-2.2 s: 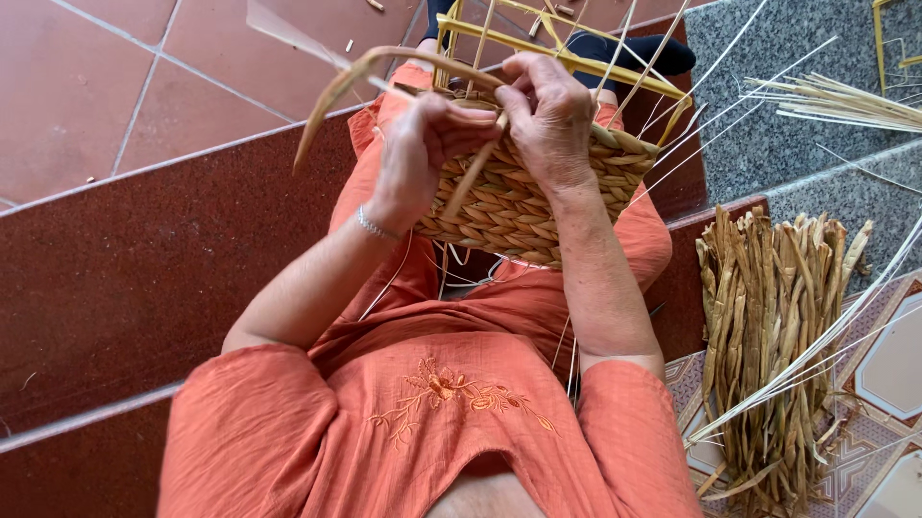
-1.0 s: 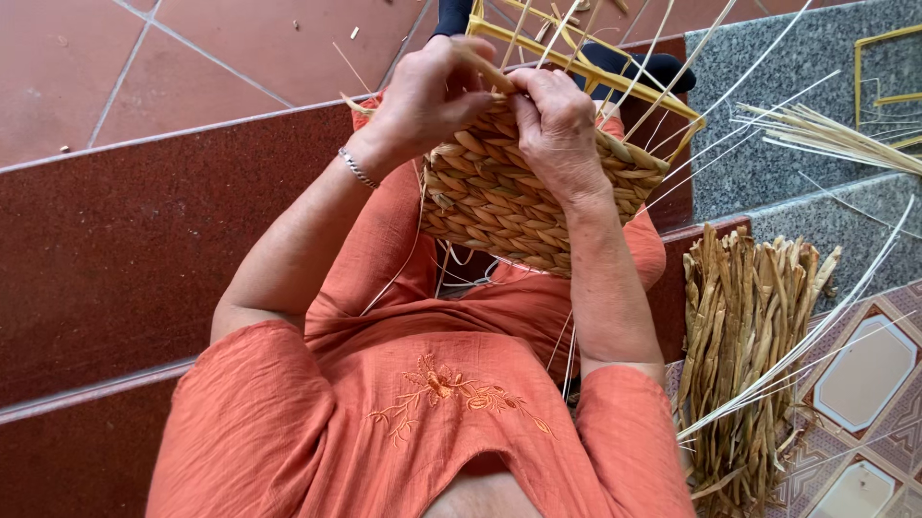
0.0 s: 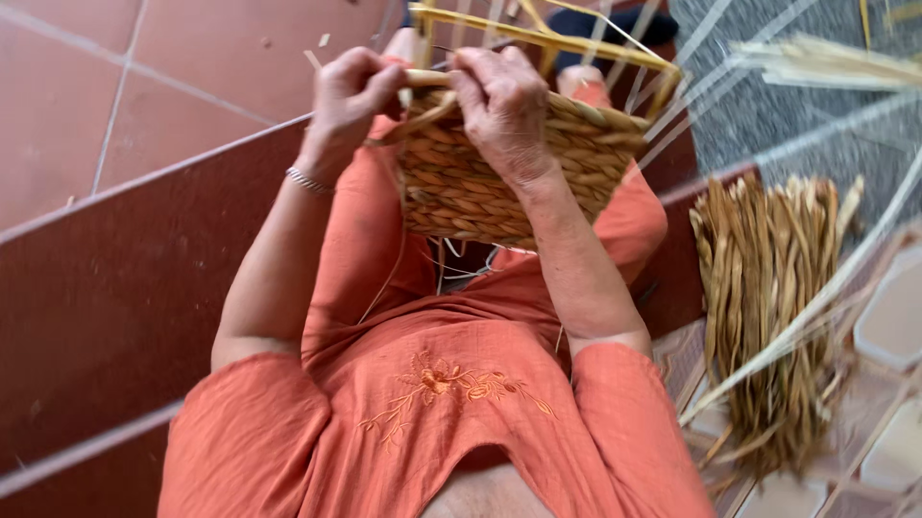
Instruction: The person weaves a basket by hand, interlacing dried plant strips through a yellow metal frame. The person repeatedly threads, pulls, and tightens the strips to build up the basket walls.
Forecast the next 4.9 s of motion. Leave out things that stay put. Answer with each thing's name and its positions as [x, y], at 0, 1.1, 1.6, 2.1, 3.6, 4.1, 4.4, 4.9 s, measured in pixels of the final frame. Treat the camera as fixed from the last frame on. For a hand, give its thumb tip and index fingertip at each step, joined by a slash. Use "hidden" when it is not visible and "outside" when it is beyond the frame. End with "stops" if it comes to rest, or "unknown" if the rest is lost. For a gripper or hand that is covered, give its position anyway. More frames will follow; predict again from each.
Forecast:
woven basket on yellow metal frame: [519, 144] [517, 138] [512, 137] [480, 132] [473, 188] [485, 183] [495, 169] [497, 162]
long dried plant strip: hidden [704, 211] [365, 147] [113, 86] [362, 26] outside outside [495, 45]
left hand: [397, 66]/[397, 72] [388, 104]/[394, 85] [171, 63]/[212, 55] [298, 57]/[280, 51] [434, 108]/[440, 85] outside [428, 79]/[432, 69] [390, 85]/[387, 60]
right hand: [452, 69]/[456, 60] [700, 182]/[697, 181] [482, 142]/[479, 137] [431, 61]/[439, 60] [440, 77]/[434, 61] [431, 92]/[433, 84] [404, 112]/[433, 98] [393, 116]/[414, 99]

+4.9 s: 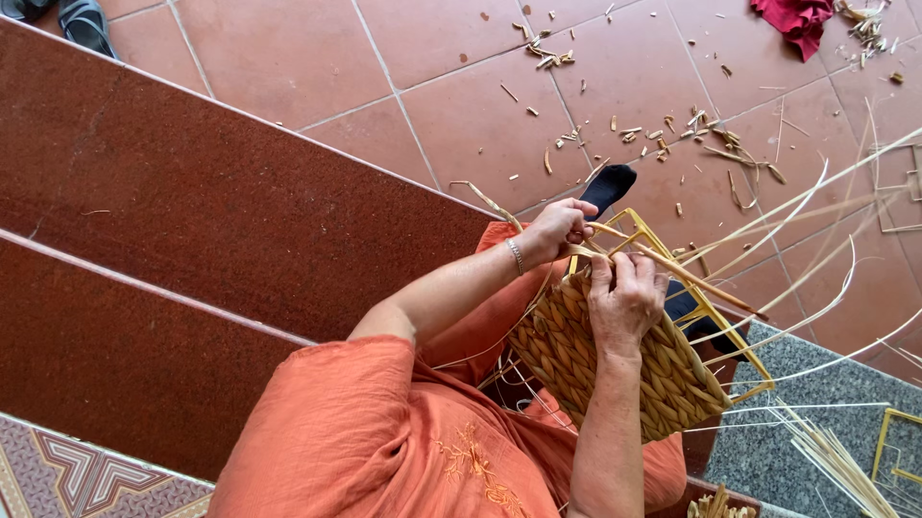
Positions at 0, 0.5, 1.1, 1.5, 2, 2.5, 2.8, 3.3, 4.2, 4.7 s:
woven basket on yellow metal frame: [627, 342] [631, 337] [663, 346] [666, 361] [664, 346] [647, 286] [656, 288] [766, 402] stops
long dried plant strip: [677, 269] [666, 249] [608, 209] [573, 172] [600, 149] hidden hidden hidden hidden hidden
bundle of thin white reeds: outside outside outside outside outside outside outside outside outside [742, 506]
left hand: [587, 224]/[598, 210] [584, 191]/[589, 208] [578, 206]/[580, 191] [565, 131]/[588, 154] [623, 206]/[624, 220] [597, 167]/[601, 176] [595, 174]/[601, 176] [681, 439]/[694, 445] [772, 468]/[772, 473] [757, 444]/[746, 443]
right hand: [597, 255]/[615, 257] [614, 271]/[625, 255] outside outside [576, 433]/[580, 416] [656, 508]/[661, 507] outside outside [633, 497]/[636, 498] [630, 497]/[630, 494]

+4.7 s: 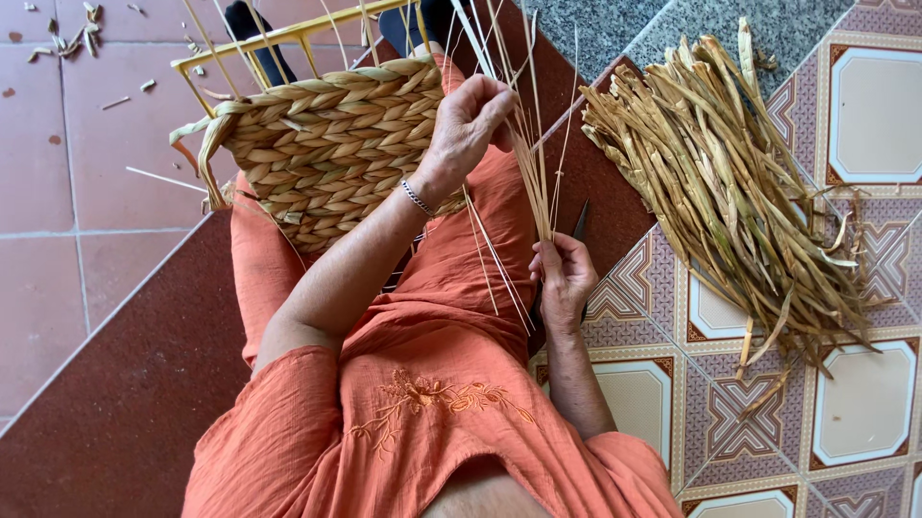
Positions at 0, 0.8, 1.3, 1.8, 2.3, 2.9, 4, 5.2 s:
woven basket on yellow metal frame: [334, 141] [334, 141] [334, 141] [334, 141] [334, 141] [272, 122] [302, 141] [329, 136]
long dried plant strip: hidden hidden hidden hidden hidden [173, 52] [50, 129] [180, 253]
bundle of thin white reeds: [530, 165] [534, 188] [609, 233] [609, 233] [609, 233] hidden hidden hidden
single thin white reed: hidden [411, 93] [343, 112] [251, 139] [194, 238] [217, 220] [248, 201] [330, 219]
left hand: [508, 94]/[512, 101] outside/[279, 9] unknown
right hand: [546, 244]/[548, 239] [582, 237]/[591, 217] [652, 204]/[687, 189] [382, 243]/[371, 224] [226, 190]/[210, 171] [177, 70]/[183, 78] [52, 146]/[37, 144] unknown

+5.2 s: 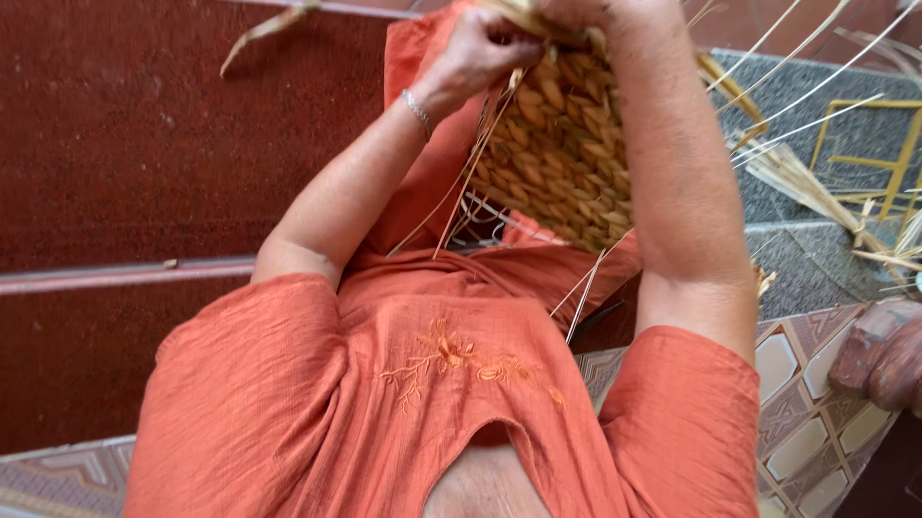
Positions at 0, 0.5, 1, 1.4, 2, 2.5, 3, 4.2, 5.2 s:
woven basket on yellow metal frame: [576, 137] [580, 137] [589, 143] [581, 141] [583, 141] [592, 139] [593, 149] [618, 158] [623, 157]
long dried plant strip: [295, 14] [328, 26] outside [365, 30] outside outside outside [593, 168] [555, 202]
single thin white reed: [473, 165] [474, 163] [475, 155] [454, 180] [445, 196] [452, 191] [452, 191] hidden hidden
left hand: [536, 48]/[541, 43] [548, 25]/[553, 27] [552, 7]/[556, 19] [555, 4]/[551, 17] [567, 4]/[577, 22] [541, 1]/[555, 17] [565, 24]/[565, 13] [602, 39]/[607, 28] [609, 4]/outside

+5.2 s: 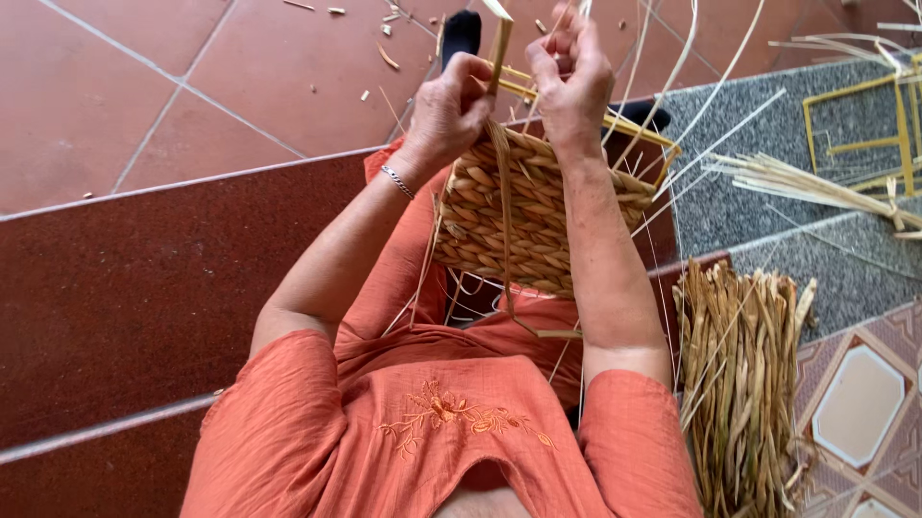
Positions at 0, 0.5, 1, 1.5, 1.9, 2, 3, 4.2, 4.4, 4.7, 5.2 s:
woven basket on yellow metal frame: [545, 190] [520, 210] [534, 206] [485, 181] [464, 159] [471, 157] [529, 168] [516, 154] [516, 151] [522, 156] [523, 154]
long dried plant strip: [507, 245] [507, 257] [517, 260] [467, 264] [455, 276] [455, 275] [490, 274] [480, 252] hidden hidden hidden
dried plant strip: hidden hidden hidden hidden hidden hidden [737, 179] [564, 155] [557, 130] [546, 139] [562, 163]
left hand: [486, 87]/[483, 77] [498, 121]/[489, 109] [508, 112]/[502, 98] [424, 118]/[423, 114] [384, 75]/[385, 66] [396, 73]/[399, 68] [465, 68]/[468, 53] [464, 61]/[469, 38] [472, 63]/[482, 59] [490, 108]/[500, 81] [497, 84]/[497, 69]
right hand: [538, 42]/[555, 13] [481, 101]/[488, 82] [522, 138]/[544, 144] [544, 162]/[562, 170] [681, 211]/[680, 216] [716, 242]/[714, 241] [738, 197]/[734, 205] [464, 154]/[489, 149] [523, 134]/[524, 134] [577, 49]/[582, 42] [548, 107]/[566, 102]

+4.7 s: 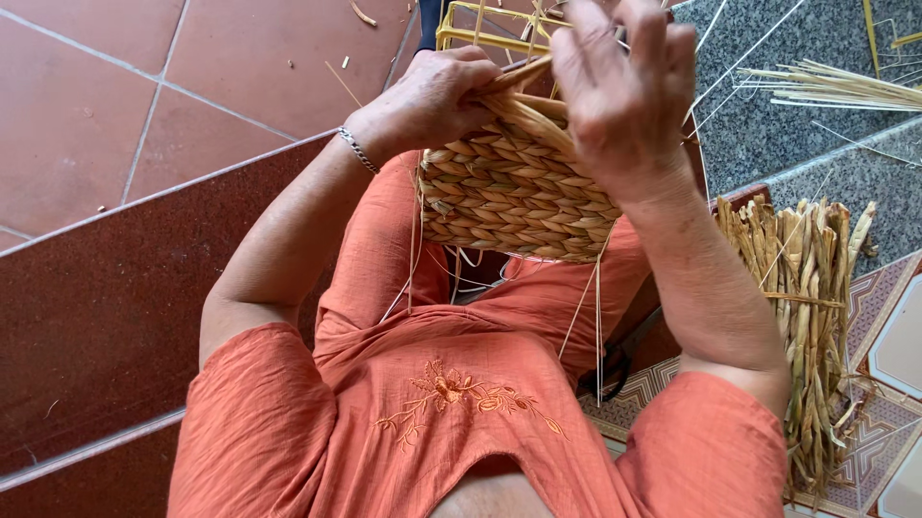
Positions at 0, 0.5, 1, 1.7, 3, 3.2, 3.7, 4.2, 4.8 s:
woven basket on yellow metal frame: [530, 158] [532, 156] [527, 150] [531, 149] [531, 140] [533, 138] [530, 144] [530, 152] [531, 166]
dried plant strip: [555, 137] [575, 160] [587, 153] [576, 144] [586, 138] [590, 128] [610, 4] [641, 33] [630, 75]
left hand: [490, 113]/[498, 82] [494, 85]/[491, 70] [493, 49]/[498, 11] [513, 114]/[513, 88] [531, 50]/[535, 18] [525, 72]/[544, 51] [534, 62]/[526, 44] [522, 100]/[528, 72] [536, 113]/[536, 105]
right hand: [573, 40]/[576, 32] [554, 101]/[574, 91] [546, 113]/[569, 107] [587, 60]/[605, 57] [553, 146]/[594, 122] [575, 137]/[596, 130] [567, 67]/[573, 63] [563, 74]/[566, 80] [557, 92]/[544, 86]

